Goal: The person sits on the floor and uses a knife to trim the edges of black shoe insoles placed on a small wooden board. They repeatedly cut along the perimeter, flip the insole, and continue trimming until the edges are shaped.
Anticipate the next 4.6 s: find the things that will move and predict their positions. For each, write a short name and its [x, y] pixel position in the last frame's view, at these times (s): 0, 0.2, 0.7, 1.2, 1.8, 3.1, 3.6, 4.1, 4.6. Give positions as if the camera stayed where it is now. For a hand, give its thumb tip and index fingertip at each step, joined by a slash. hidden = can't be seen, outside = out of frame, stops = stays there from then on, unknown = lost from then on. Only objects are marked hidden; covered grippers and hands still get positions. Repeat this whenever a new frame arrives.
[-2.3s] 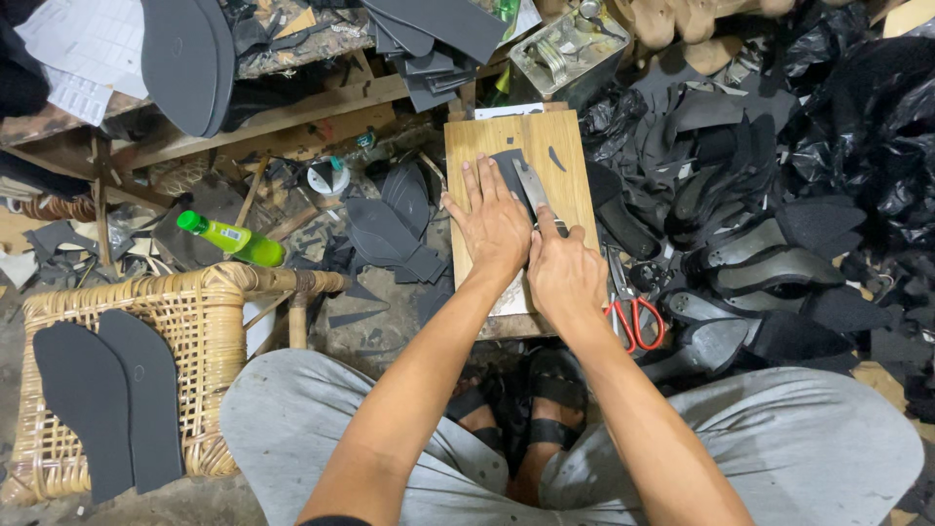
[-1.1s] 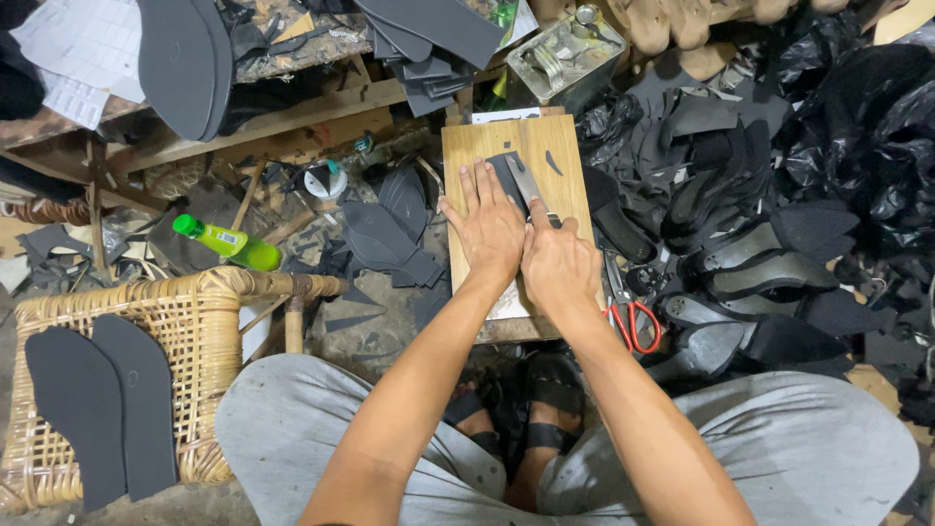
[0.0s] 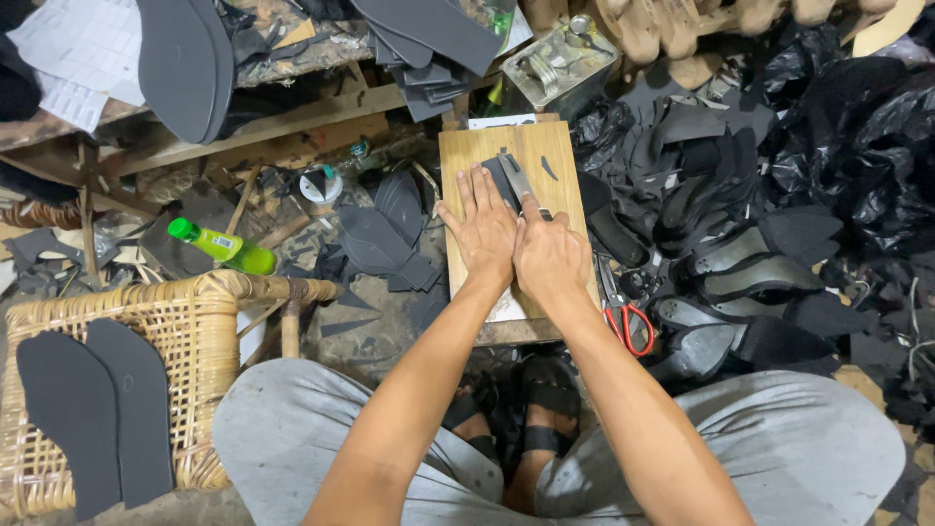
steel knife with dark handle: [526, 199] [522, 198] [532, 174] [581, 225] [640, 287] [535, 273] [522, 261] [517, 249] [512, 240]
black pointed insole: [514, 209] [510, 209] [526, 229] [519, 240] [542, 307] [511, 254] [509, 254] [506, 246] [504, 246]
left hand: [507, 209]/[481, 170] [508, 208]/[479, 170] [516, 200]/[473, 164] [509, 193]/[487, 162] [500, 251]/[507, 208] [500, 237]/[471, 201] stops
right hand: [520, 223]/[529, 196] [517, 219]/[525, 193] [545, 175]/[538, 190] [557, 256]/[565, 246] [590, 358]/[632, 289] [528, 308]/[539, 275] [514, 292]/[527, 262] [508, 280]/[522, 250] [504, 269]/[519, 242]

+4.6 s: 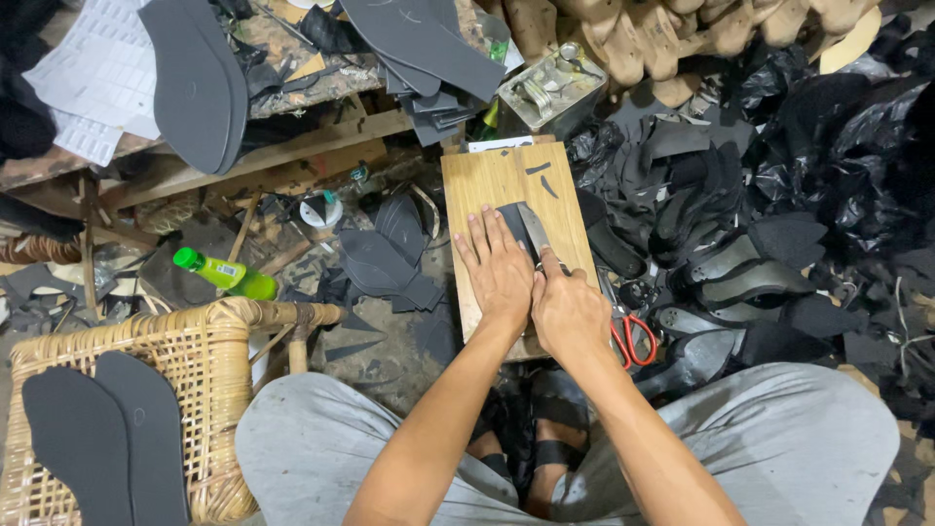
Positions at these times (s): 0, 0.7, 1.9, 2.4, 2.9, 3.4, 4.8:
steel knife with dark handle: [544, 248] [534, 224] [630, 243] [552, 291] [534, 276] [533, 273] [528, 269]
black pointed insole: [529, 256] [536, 276] [566, 281] [526, 295] [518, 276] stops
left hand: [519, 245]/[493, 213] [528, 243]/[485, 210] [537, 215]/[532, 163] [507, 256]/[480, 228] [502, 253]/[477, 222] [503, 251]/[476, 218] [498, 257]/[475, 225]
right hand: [537, 276]/[549, 250] [537, 243]/[543, 226] [580, 319]/[617, 242] [554, 324]/[567, 290] [532, 304]/[540, 274] [527, 302]/[539, 273] [522, 293]/[535, 267]

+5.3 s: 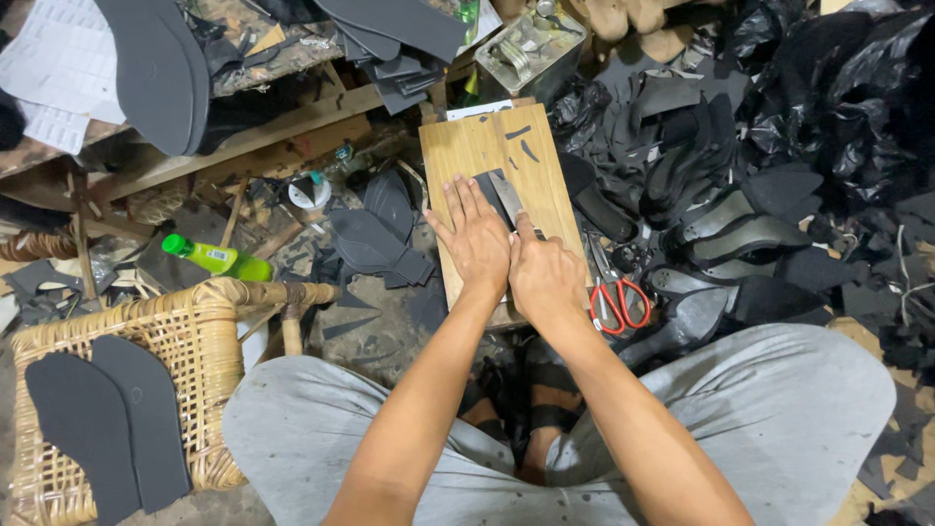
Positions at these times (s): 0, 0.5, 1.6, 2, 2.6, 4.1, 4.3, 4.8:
steel knife with dark handle: [519, 218] [516, 216] [513, 209] [515, 213] [511, 202] [607, 194] [587, 238] [540, 292]
black pointed insole: [510, 226] [508, 226] [506, 225] [506, 227] [504, 227] [512, 242] [519, 250] [515, 263]
left hand: [497, 224]/[467, 186] [497, 224]/[467, 186] [504, 228]/[465, 184] [506, 231]/[464, 184] [505, 221]/[465, 187] [492, 190]/[472, 159] [523, 264]/[502, 230] [535, 331]/[517, 280]
right hand: [513, 238]/[524, 214] [511, 236]/[523, 212] [508, 232]/[519, 208] [511, 236]/[522, 212] [507, 225]/[517, 204] [588, 213]/[604, 180] [578, 256]/[588, 215] [550, 326]/[548, 291]

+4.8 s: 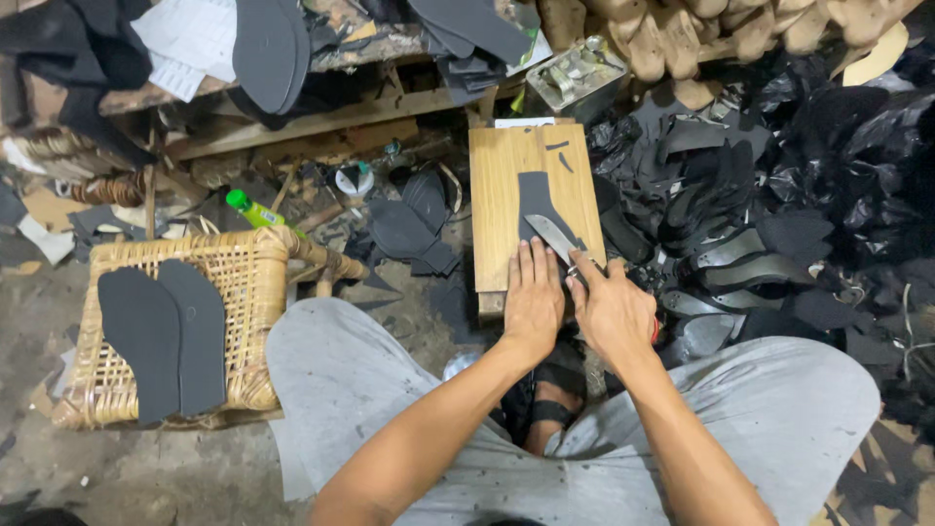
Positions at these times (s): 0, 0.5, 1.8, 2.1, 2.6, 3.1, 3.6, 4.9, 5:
steel knife with dark handle: [567, 251] [546, 257] [542, 227] [540, 225] [548, 231] [546, 218] [544, 214] [543, 196] [543, 195]
black pointed insole: [545, 234] [539, 235] [535, 220] [534, 220] [536, 227] [535, 216] [535, 213] [530, 202] [529, 202]
left hand: [554, 298]/[545, 248] [543, 304]/[541, 267] [545, 291]/[541, 246] [540, 294]/[536, 247] [550, 310]/[542, 249] [547, 297]/[542, 237] [549, 298]/[542, 235] [548, 290]/[537, 220] [547, 283]/[539, 216]
right hand: [571, 281]/[574, 251] [542, 284]/[549, 257] [539, 251]/[546, 227] [538, 249]/[544, 225] [545, 256]/[548, 231] [543, 242]/[547, 216] [541, 236]/[546, 210] [539, 219]/[543, 195] [539, 219]/[543, 194]

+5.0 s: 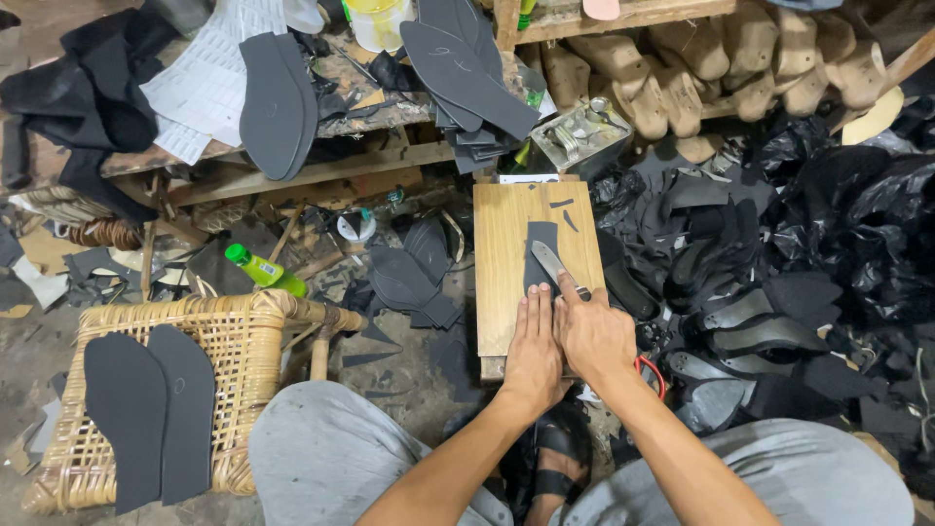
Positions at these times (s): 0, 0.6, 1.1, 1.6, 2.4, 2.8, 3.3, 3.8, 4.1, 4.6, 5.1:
steel knife with dark handle: [562, 276] [561, 273] [566, 279] [565, 265] [561, 258] [560, 257] [588, 249] [606, 236] [602, 239] [607, 245] [583, 300]
black pointed insole: [546, 279] [545, 278] [548, 287] [548, 277] [547, 277] [547, 278] [557, 278] [577, 279] [590, 290] [556, 298] [552, 303]
left hand: [566, 369]/[557, 296] [565, 376]/[554, 297] [564, 385]/[558, 302] [563, 380]/[556, 295] [564, 380]/[555, 297] [567, 384]/[556, 301] [579, 315]/[533, 264] [574, 277]/[569, 248] [609, 296]/[598, 252] [551, 289]/[540, 260] [577, 353]/[557, 305]
right hand: [559, 303]/[563, 274] [553, 297]/[558, 269] [564, 305]/[569, 275] [563, 292]/[567, 262] [559, 281]/[562, 254] [557, 278]/[559, 251] [575, 269]/[592, 241] [585, 258]/[589, 241] [601, 259]/[579, 232] [590, 270]/[600, 246] [586, 332]/[588, 300]

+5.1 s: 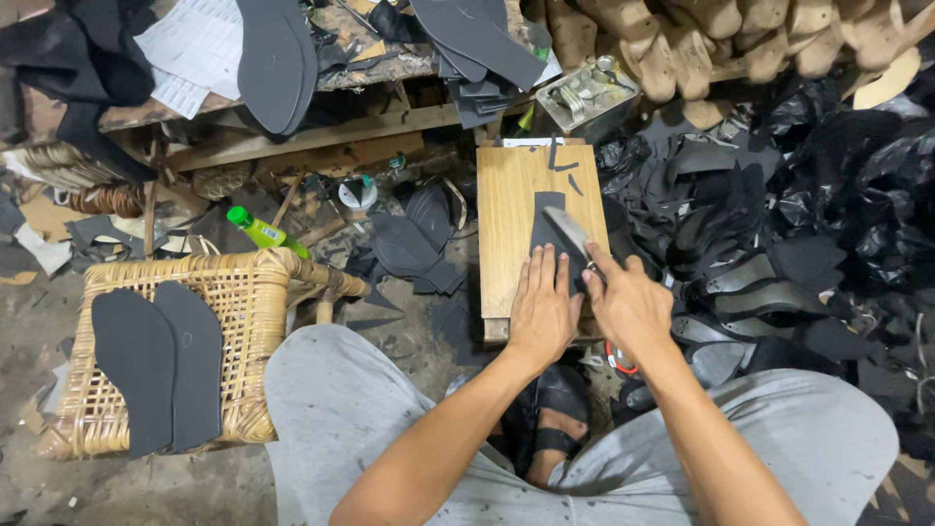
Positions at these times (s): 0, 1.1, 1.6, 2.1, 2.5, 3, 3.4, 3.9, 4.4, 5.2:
steel knife with dark handle: [586, 245] [567, 246] [571, 246] [566, 234] [564, 228] [565, 231] [564, 221] [569, 230] [565, 216] [568, 216]
left hand: [579, 299]/[560, 253] [554, 331]/[563, 264] [565, 340]/[564, 265] [560, 330]/[561, 255] [560, 328]/[560, 255] [563, 340]/[561, 258] [561, 332]/[563, 254] [562, 330]/[562, 255] [562, 333]/[559, 259] [558, 319]/[560, 249]
right hand: [589, 276]/[590, 246] [566, 271]/[567, 244] [567, 269]/[570, 243] [564, 259]/[568, 230] [561, 252]/[564, 225] [562, 257]/[566, 229] [558, 247]/[563, 217] [565, 255]/[570, 225] [561, 239]/[567, 211] [569, 241]/[571, 214]

